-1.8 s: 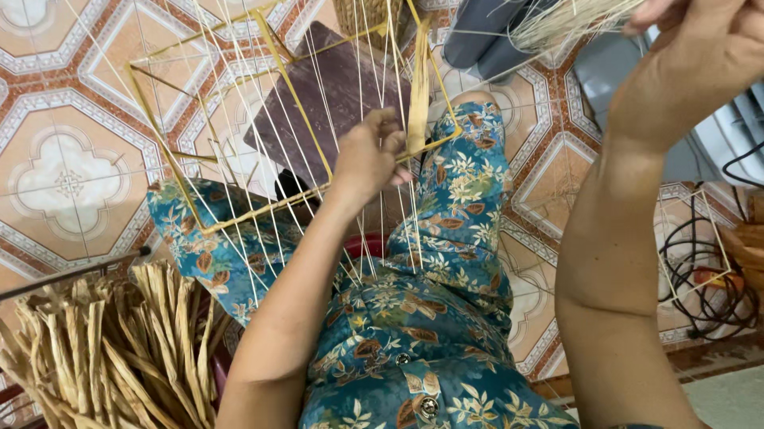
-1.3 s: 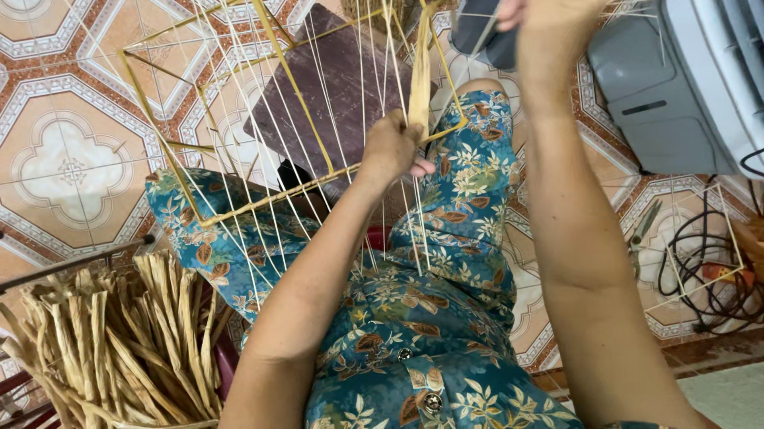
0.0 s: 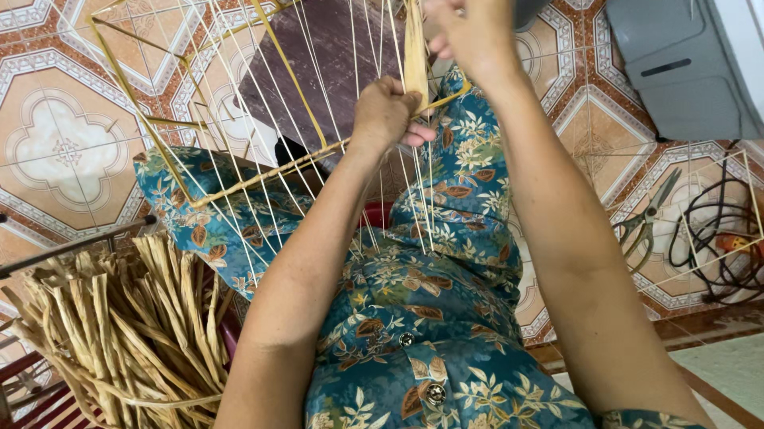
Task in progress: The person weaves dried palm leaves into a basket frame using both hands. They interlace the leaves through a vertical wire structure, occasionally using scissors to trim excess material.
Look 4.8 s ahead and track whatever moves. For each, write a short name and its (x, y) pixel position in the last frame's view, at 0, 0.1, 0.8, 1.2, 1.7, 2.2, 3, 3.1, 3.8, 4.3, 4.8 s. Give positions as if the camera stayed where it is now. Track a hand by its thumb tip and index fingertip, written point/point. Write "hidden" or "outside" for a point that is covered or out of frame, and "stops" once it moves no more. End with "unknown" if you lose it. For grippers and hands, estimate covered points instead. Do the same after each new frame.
yellow wire basket frame: (284, 74) (282, 73) (277, 68) (278, 66) (278, 64) (281, 63) (284, 57) (284, 54) (278, 62) stops
dried palm leaf strip: (415, 54) (416, 52) (415, 45) (417, 43) (415, 41) (422, 62) (515, 117) (491, 76) (443, 112) (467, 126) (541, 120)
thin pale reed stick: (427, 155) (426, 153) (425, 165) (424, 176) (418, 182) (413, 183) (420, 183) (418, 182) (404, 187) (407, 186) (414, 185)
left hand: (416, 91)/(415, 99) (416, 92)/(414, 97) (409, 93)/(407, 85) (410, 97)/(425, 85) (416, 93)/(428, 94) (418, 90)/(425, 99) (443, 108)/(433, 101) (443, 100)/(429, 108) (433, 94)/(434, 104) (409, 76)/(423, 72) (436, 118)/(427, 76)
right hand: outside/(430, 8) (455, 9)/(451, 24) (444, 110)/(429, 106) (431, 76)/(404, 87) (421, 85)/(422, 84) (441, 112)/(433, 115) (495, 77)/(468, 86) (499, 48)/(465, 46) (444, 132)/(443, 96) (478, 115)/(472, 127) (508, 78)/(481, 89)

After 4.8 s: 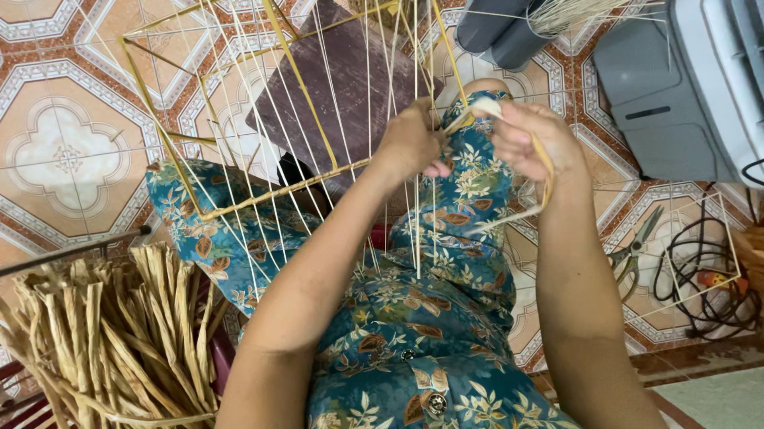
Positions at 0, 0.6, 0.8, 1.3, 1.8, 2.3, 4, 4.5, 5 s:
dried palm leaf strip: (537, 145) (486, 38) (476, 33) (427, 45) (420, 65) (422, 72) (421, 77) (413, 70) (417, 75)
thin pale reed stick: (417, 203) (412, 209) (415, 215) (415, 213) (414, 217) (416, 216) (412, 222) (419, 213) (418, 216)
thin pale reed stick: hidden hidden hidden hidden outside outside (509, 58) (451, 72) (437, 110)
left hand: (439, 141)/(431, 102) (442, 122)/(442, 133) (439, 119)/(442, 127) (431, 118)/(433, 128) (434, 118)/(435, 125) (438, 120)/(437, 124) (442, 124)/(432, 133) (426, 116)/(425, 125) (428, 116)/(426, 123)
right hand: (507, 107)/(482, 115) (533, 24)/(508, 27) outside outside outside outside unknown

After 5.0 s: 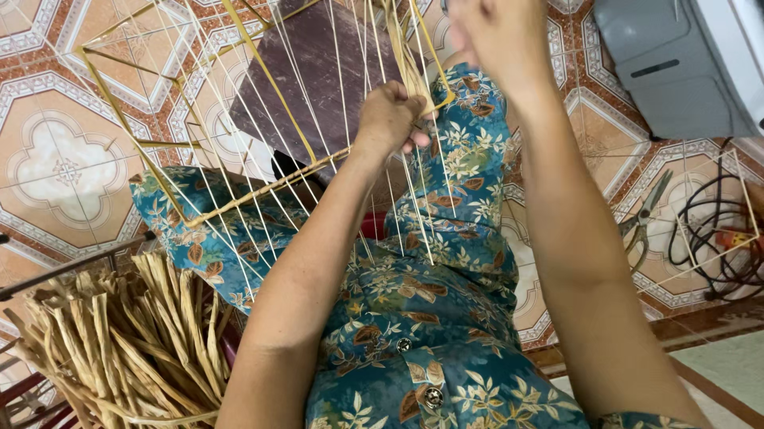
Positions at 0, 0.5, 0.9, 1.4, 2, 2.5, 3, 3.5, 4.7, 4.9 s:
yellow wire basket frame: (266, 74) (263, 74) (258, 75) (257, 77) (253, 76) (253, 76) (248, 75) (253, 65) stops
dried palm leaf strip: (403, 54) (404, 52) (392, 47) (393, 39) (391, 40) (384, 45) (430, 105) (476, 92) (487, 123) (487, 105)
thin pale reed stick: (427, 89) (431, 113) (424, 105) (419, 97) (420, 103) (420, 101) (420, 128) (422, 164) stops
left hand: (419, 97)/(418, 105) (419, 100)/(413, 102) (413, 97)/(405, 94) (410, 97)/(411, 89) (409, 97)/(418, 91) (408, 97)/(419, 98) (412, 88)/(420, 98) (424, 103)/(420, 96) (418, 85)/(424, 78) (410, 91)/(399, 67)

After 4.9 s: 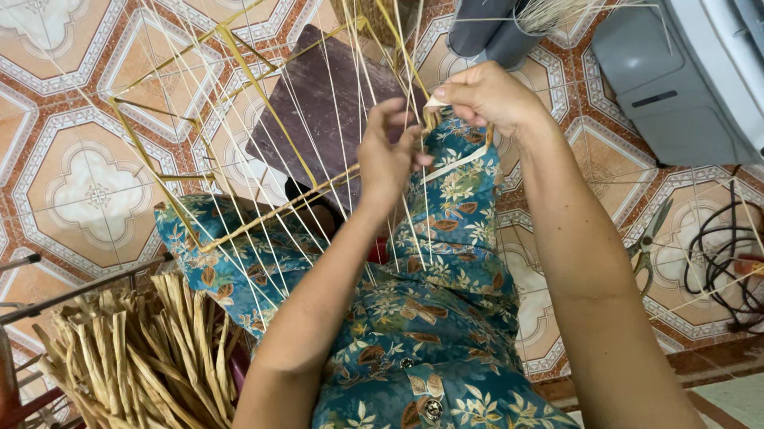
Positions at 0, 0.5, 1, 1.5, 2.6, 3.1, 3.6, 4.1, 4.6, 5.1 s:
yellow wire basket frame: (267, 107) (268, 112) (266, 114) (267, 115) (271, 111) (265, 118) (266, 122) (267, 117) (269, 116) (263, 120)
dried palm leaf strip: (487, 141) (481, 138) (471, 70) (406, 99) (484, 184) (415, 66) (424, 90) (505, 115) (468, 141) (449, 141)
thin pale reed stick: (425, 191) (426, 199) (427, 206) (559, 91) (454, 69) hidden hidden hidden hidden hidden
left hand: (414, 128)/(404, 107) (430, 132)/(420, 124) (425, 120)/(427, 116) (427, 134)/(427, 125) (439, 140)/(436, 127) (423, 119)/(421, 135) (424, 112)/(417, 131) (443, 112)/(460, 96) (443, 109)/(439, 93) (444, 109)/(434, 101)
right hand: (440, 92)/(439, 107) (439, 90)/(430, 104) (525, 37)/(514, 41) (490, 112)/(483, 108) (464, 135)/(467, 131) (469, 72)/(461, 71) (440, 103)/(431, 102) (532, 103)/(525, 93) (453, 183)/(451, 188) (426, 175)/(429, 181)

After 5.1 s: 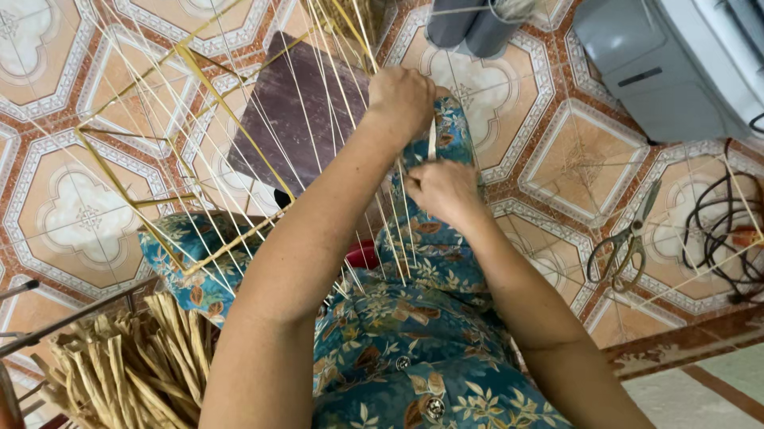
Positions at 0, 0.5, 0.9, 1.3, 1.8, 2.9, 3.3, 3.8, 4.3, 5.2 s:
yellow wire basket frame: (241, 125) (239, 129) (244, 128) (243, 126) (247, 122) (253, 130) (278, 127) (255, 145) (266, 137) (266, 137)
dried palm leaf strip: (432, 137) (436, 120) (449, 103) (469, 104) (501, 105) (458, 55) (476, 89) (452, 107) (440, 110) (440, 110)
left hand: (425, 104)/(415, 97) (415, 117)/(410, 90) (425, 104)/(414, 95) (421, 119)/(420, 110) (414, 133)/(430, 117) (432, 110)/(435, 106) (435, 115)/(440, 100) (424, 125)/(427, 109) (420, 231)/(431, 215) (402, 258)/(417, 250)
right hand: (411, 172)/(414, 178) (418, 135)/(413, 138) (426, 126)/(426, 124) (515, 74)/(518, 77) (620, 47)/(615, 54) (431, 130)/(428, 120) (439, 115)/(433, 118) (623, 240)/(637, 237) (610, 252)/(627, 250) (634, 248)/(647, 243)

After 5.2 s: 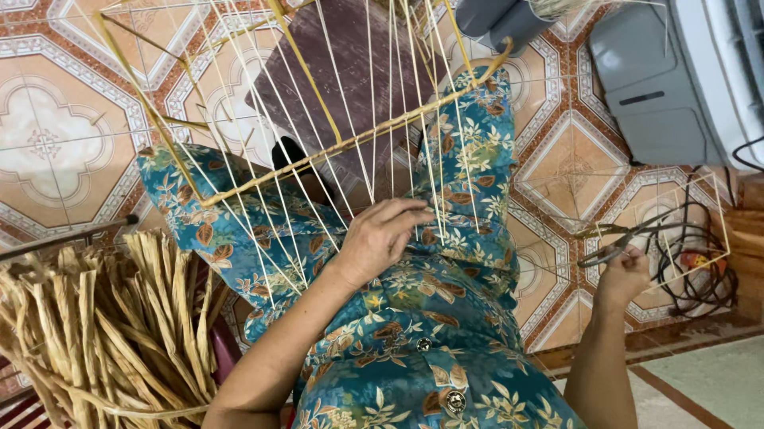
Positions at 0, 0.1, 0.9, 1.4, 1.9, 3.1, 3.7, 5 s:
yellow wire basket frame: (301, 66) (301, 66) (301, 66) (301, 66) (301, 66) (301, 66) (301, 66) (287, 81)
metal scissors: (621, 238) (620, 238) (521, 224) (465, 236) (515, 169) (604, 176) (646, 219) (611, 255)
left hand: (411, 227)/(431, 219) (410, 227)/(430, 220) (490, 233)/(479, 175) (477, 205)/(480, 199) (436, 206)/(450, 193) (378, 219)/(387, 208) (378, 224)/(385, 213) (207, 199)/(202, 182)
right hand: (613, 246)/(625, 243) (611, 243)/(625, 237) (533, 233)/(533, 215) (449, 254)/(461, 204) (508, 195)/(513, 163) (582, 179)/(605, 164) (615, 232)/(649, 230) (492, 120)/(503, 95)

